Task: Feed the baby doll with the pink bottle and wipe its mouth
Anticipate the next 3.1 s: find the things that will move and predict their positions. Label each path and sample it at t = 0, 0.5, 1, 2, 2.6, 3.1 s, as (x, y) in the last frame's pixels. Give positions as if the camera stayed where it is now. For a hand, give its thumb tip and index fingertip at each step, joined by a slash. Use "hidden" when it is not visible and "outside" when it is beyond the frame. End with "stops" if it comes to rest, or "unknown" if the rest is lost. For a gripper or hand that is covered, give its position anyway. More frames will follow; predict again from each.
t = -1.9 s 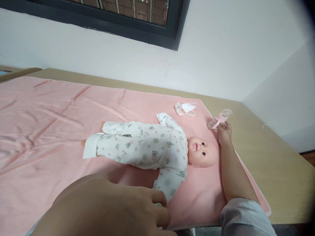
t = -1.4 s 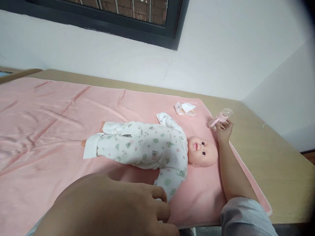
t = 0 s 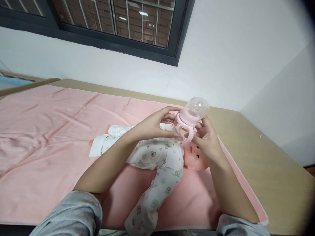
pink baby bottle: (184, 125) (178, 128) (180, 131) (143, 103) (138, 113) (137, 115)
clear bottle cap: (198, 108) (187, 111) (192, 121) (206, 131) (203, 130) (203, 130)
left hand: (180, 138)/(185, 110) (179, 142)/(185, 112) (180, 144)/(186, 121) (145, 111)/(143, 97) (138, 119)/(138, 107) (138, 121)/(136, 110)
right hand: (186, 136)/(191, 113) (185, 138)/(190, 113) (186, 136)/(195, 112) (205, 132)/(210, 126) (206, 134)/(210, 129) (205, 135)/(209, 130)

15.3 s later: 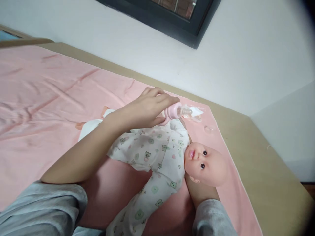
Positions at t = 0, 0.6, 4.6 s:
pink baby bottle: (172, 112) (146, 100) (144, 102)
left hand: (162, 114)/(177, 103) (143, 105)/(146, 94) unknown
right hand: (187, 179)/(185, 172) (177, 160)/(176, 154) (198, 123)/(195, 119)

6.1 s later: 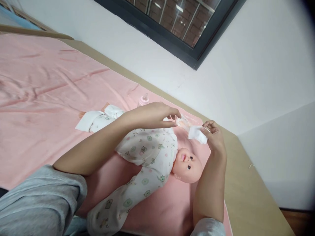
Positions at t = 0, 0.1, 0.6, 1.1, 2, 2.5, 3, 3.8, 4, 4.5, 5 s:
white wipe: (197, 134) (195, 133) (186, 143) (186, 140) (184, 153) (184, 155) (183, 153) (183, 150) (184, 149) (185, 149) (188, 155)
left hand: (177, 125)/(181, 120) (182, 129)/(186, 118) (184, 148)/(181, 146) (191, 142)/(187, 141) (181, 154)/(176, 150) (179, 154)/(176, 156) (178, 153)/(175, 150) (178, 150)/(177, 148) (179, 149)/(177, 148) (180, 149)/(177, 150) (184, 154)/(180, 152)
right hand: (200, 128)/(204, 128) (197, 130)/(202, 125) (188, 141)/(186, 132) (194, 138)/(198, 120) (210, 131)/(209, 123) (193, 133)/(191, 130) (185, 135)/(183, 134) stops

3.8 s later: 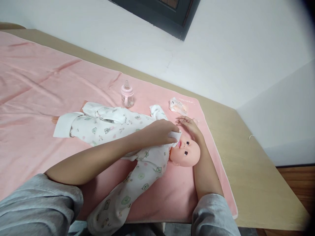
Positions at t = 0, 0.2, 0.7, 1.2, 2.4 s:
white wipe: (175, 138) (176, 137) (178, 136) (180, 143) (178, 138)
left hand: (171, 138)/(169, 137) (171, 137)/(169, 137) (173, 136)/(170, 138) (178, 141)/(171, 141) (174, 137)/(168, 136)

